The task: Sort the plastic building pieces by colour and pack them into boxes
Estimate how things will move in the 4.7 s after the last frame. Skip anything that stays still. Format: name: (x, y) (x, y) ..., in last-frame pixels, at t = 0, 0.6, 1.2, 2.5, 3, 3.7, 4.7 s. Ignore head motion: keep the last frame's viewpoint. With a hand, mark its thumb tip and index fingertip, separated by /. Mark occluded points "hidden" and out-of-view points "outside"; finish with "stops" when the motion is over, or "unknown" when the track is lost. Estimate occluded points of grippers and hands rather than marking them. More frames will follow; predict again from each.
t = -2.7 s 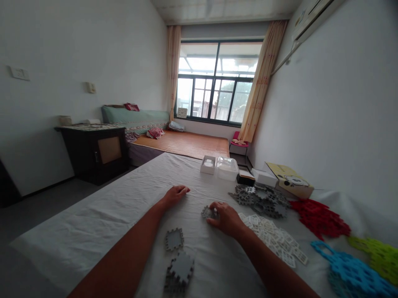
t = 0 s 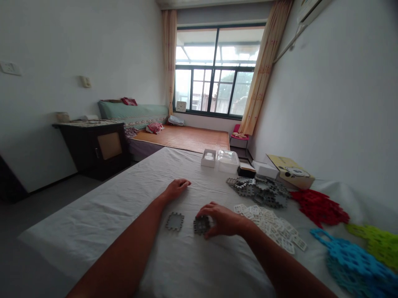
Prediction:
small stack of grey building pieces: (201, 225) (242, 184) hidden hidden hidden hidden hidden
left hand: (190, 183)/(192, 185) (189, 183)/(191, 185) (189, 183)/(191, 185) (191, 185)/(192, 186) (203, 183)/(203, 183) (209, 175)/(210, 176) (203, 169)/(205, 159)
right hand: (208, 239)/(198, 219) (237, 184)/(240, 178) (178, 244)/(176, 228) (222, 254)/(214, 242) (230, 256)/(222, 248) (223, 241)/(218, 239) (213, 241)/(212, 237)

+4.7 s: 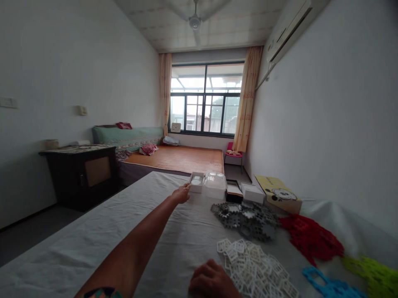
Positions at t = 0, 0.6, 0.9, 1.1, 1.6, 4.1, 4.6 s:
open white cardboard box: (197, 183) (192, 206) (189, 259) (192, 275) outside (217, 295) (217, 295)
white moulded box insert: (197, 180) (192, 203) (190, 254) (192, 277) (200, 294) (177, 245) (177, 245)
bunch of blue building pieces: (336, 289) (336, 289) (336, 289) (336, 289) (336, 289) outside outside
left hand: (188, 197)/(192, 186) (185, 212)/(184, 216) (169, 281)/(170, 286) outside outside unknown
right hand: outside/(190, 292) (199, 296)/(194, 297) (208, 271)/(199, 264) outside (202, 268)/(190, 263) outside/(341, 283) outside/(346, 281)

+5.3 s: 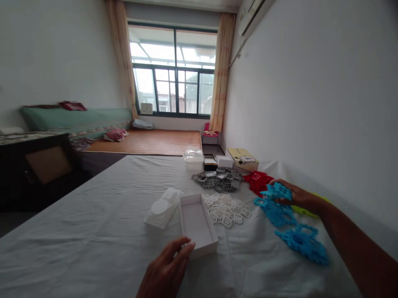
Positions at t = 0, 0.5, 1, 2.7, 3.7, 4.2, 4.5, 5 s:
bunch of blue building pieces: (278, 193) (185, 210) (189, 219) (197, 225) hidden hidden hidden hidden
bunch of blue building pieces: (279, 214) (279, 214) (279, 214) (268, 209) (197, 218) (195, 214) stops
bunch of blue building pieces: (303, 243) (303, 243) (303, 243) (303, 243) (303, 243) (303, 243) (303, 243) (289, 225)
right hand: (277, 200)/(269, 185) (194, 220)/(180, 200) (193, 206)/(192, 204) (281, 219)/(267, 203) (204, 226)/(198, 205) (289, 209)/(281, 210) (293, 221)/(286, 207) (286, 233)/(276, 219)

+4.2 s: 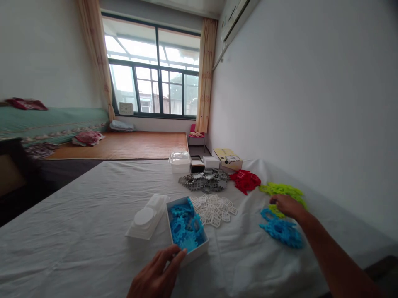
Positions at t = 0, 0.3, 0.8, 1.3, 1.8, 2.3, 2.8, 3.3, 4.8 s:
bunch of blue building pieces: (282, 230) (282, 230) (274, 218) (231, 201) (176, 218) (177, 219) (180, 222) (181, 222) hidden
small cluster of blue building pieces: hidden hidden hidden (245, 220) (239, 221) (239, 221) (239, 221) (243, 215) (190, 216)
left hand: (172, 268)/(185, 252) (175, 268)/(185, 252) (176, 268)/(186, 252) (180, 266)/(190, 253) (180, 268)/(189, 256) (172, 272)/(183, 261) (169, 266)/(179, 256) (176, 241)/(182, 236) (185, 263)/(189, 261)
right hand: (271, 204)/(265, 205) (276, 214)/(269, 202) (270, 226)/(261, 214) (230, 210)/(223, 201) (188, 216)/(185, 212) (179, 227)/(177, 223) (180, 214)/(176, 211) (248, 218)/(245, 213) (196, 216)/(193, 211)

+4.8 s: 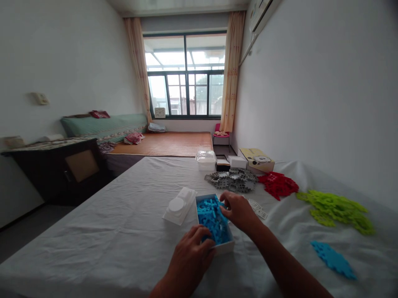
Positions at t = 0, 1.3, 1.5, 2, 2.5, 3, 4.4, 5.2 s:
open white cardboard box: (214, 224) (214, 224) (214, 224) (214, 224) (214, 224) (210, 226) (209, 224) (228, 201)
white moulded box insert: (179, 205) (179, 205) (179, 205) (179, 205) (179, 203) (207, 213) (211, 212) (232, 192)
flat blue building piece: (333, 260) (315, 241) (235, 215) (205, 206) (205, 206) hidden hidden hidden
left hand: (212, 250)/(216, 249) (196, 241)/(202, 226) (199, 245)/(205, 231) (175, 236)/(181, 222) (176, 209)/(180, 196) (215, 227)/(214, 208) (194, 255)/(202, 232) (180, 243)/(190, 239)
right hand: (222, 211)/(219, 206) (300, 240)/(298, 235) (235, 224)/(231, 212) (205, 192)/(204, 190) (226, 249)/(217, 216) (225, 249)/(218, 222) (212, 245)/(222, 205) (236, 216)/(246, 184)

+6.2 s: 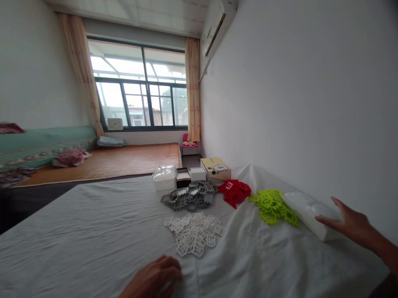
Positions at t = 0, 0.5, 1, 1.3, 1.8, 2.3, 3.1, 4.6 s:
white phone box base with label: (197, 171) (197, 171) (197, 171) (197, 171) (197, 171) (195, 175) (173, 182) (247, 245)
white phone box lid: (198, 176) (198, 176) (198, 176) (198, 176) (198, 176) (196, 179) (172, 192) hidden
right hand: (318, 211)/(328, 198) (203, 188)/(204, 177) (188, 178)/(198, 169) (181, 180)/(181, 180) (191, 178)/(200, 171) (192, 180)/(199, 171) (182, 202)/(185, 175) (262, 260)/(267, 234)

